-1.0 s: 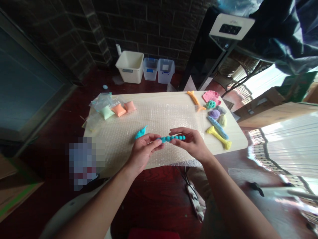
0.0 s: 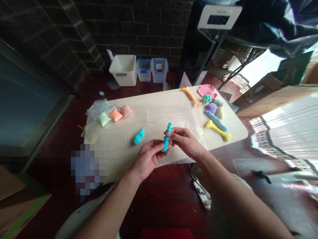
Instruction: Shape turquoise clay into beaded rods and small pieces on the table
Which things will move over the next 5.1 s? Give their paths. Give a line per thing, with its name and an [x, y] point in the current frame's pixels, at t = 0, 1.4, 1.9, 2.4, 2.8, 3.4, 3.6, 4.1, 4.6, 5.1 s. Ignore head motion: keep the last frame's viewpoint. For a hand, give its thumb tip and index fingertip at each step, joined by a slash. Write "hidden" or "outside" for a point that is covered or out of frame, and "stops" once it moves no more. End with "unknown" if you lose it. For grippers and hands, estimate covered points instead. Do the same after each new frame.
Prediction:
turquoise beaded clay rod: [167, 137] [169, 126] [169, 126] [170, 129] stops
turquoise clay lump: [139, 137] [139, 135] [147, 134] [154, 139] [149, 141] [160, 146] [159, 144] [160, 148] [160, 146] [160, 145]
left hand: [165, 145]/[165, 144] [141, 135]/[137, 132] [145, 136]/[145, 133] [158, 140]/[160, 136] [155, 140]/[157, 138] [164, 148]/[163, 145] [164, 147]/[162, 144] [165, 148]/[164, 149] [164, 147]/[162, 145] [166, 146]/[164, 143]
right hand: [166, 134]/[166, 138] [169, 134]/[173, 137] [172, 132]/[175, 131] [162, 140]/[158, 133] [158, 153]/[153, 137] [163, 151]/[161, 144] [163, 150]/[161, 144] [163, 154]/[164, 151] [163, 148]/[161, 142] [165, 149]/[162, 147]

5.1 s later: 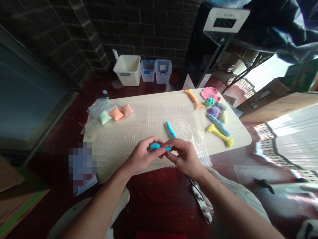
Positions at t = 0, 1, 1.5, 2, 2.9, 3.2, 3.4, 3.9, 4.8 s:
right hand: [163, 151]/[161, 149] [164, 149]/[163, 146] [163, 151]/[164, 146] [162, 148]/[162, 149] [164, 148]/[165, 149] [163, 147]/[162, 147] [162, 147]/[163, 150] [165, 144]/[164, 145] [162, 151]/[161, 147]

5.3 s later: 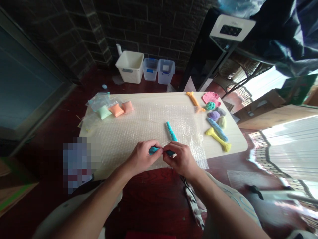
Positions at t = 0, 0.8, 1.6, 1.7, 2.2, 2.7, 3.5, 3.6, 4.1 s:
turquoise clay lump: [154, 150] [148, 140] stops
small turquoise clay piece: [170, 153] [186, 142] hidden hidden hidden [173, 141] [171, 141] [172, 140] [175, 142]
left hand: [162, 150]/[162, 152] [150, 139]/[152, 138] [172, 137]/[169, 138] [172, 137]/[169, 139] [173, 138]/[170, 140] [177, 140]/[174, 145] [173, 140]/[171, 138] [169, 138]/[168, 137] [178, 139]/[176, 139]
right hand: [165, 154]/[163, 157] [185, 129]/[181, 139] [185, 125]/[185, 145] [185, 125]/[184, 147] [184, 126]/[179, 147] [169, 147]/[171, 136] [166, 147]/[167, 138] [169, 145]/[169, 137] [168, 147]/[169, 136]

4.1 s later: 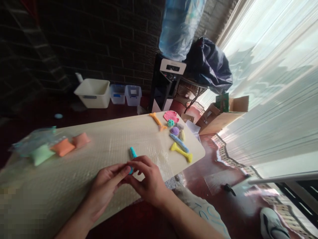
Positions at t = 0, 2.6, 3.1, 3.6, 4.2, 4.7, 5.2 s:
right hand: [123, 179]/[125, 165] [122, 181]/[126, 162] [120, 181]/[125, 165] [125, 179]/[126, 167] [128, 177]/[124, 170] [130, 176]/[127, 164] [131, 174]/[128, 168]

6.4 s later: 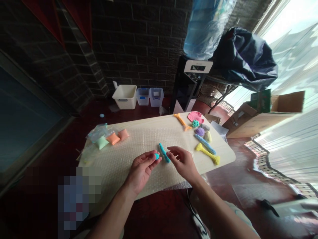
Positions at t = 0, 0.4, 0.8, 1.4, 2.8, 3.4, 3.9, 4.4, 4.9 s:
small turquoise clay piece: [157, 157] [162, 161] [162, 160] [163, 159] [162, 156] [163, 157] stops
left hand: [157, 156]/[155, 153] [161, 156]/[162, 159] [162, 157]/[163, 160] [162, 159]/[163, 156] [162, 159]/[162, 153] [162, 159]/[162, 155] [161, 159]/[161, 157] [161, 156]/[162, 155] [164, 159]/[161, 157]
right hand: [167, 154]/[166, 151] [161, 165]/[158, 157] [162, 166]/[159, 156] [162, 164]/[160, 159] [164, 161]/[163, 157] [164, 161]/[163, 157] [163, 164]/[160, 157] [163, 162]/[160, 155] [162, 163]/[158, 158]

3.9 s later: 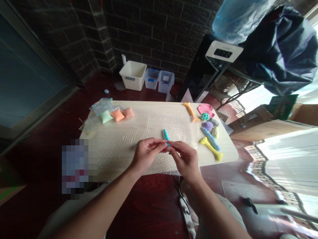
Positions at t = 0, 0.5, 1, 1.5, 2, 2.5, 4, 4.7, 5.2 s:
small turquoise clay piece: [168, 145] [168, 145] [167, 145] [166, 147] [164, 146] hidden [161, 148] [162, 148] [166, 151]
right hand: [168, 150]/[166, 143] [168, 148]/[166, 141] [167, 149]/[163, 144] [163, 150]/[162, 142] [159, 150]/[161, 144] [163, 150]/[166, 139] [163, 145]/[164, 143] [163, 147]/[165, 144] [167, 141]/[167, 142]

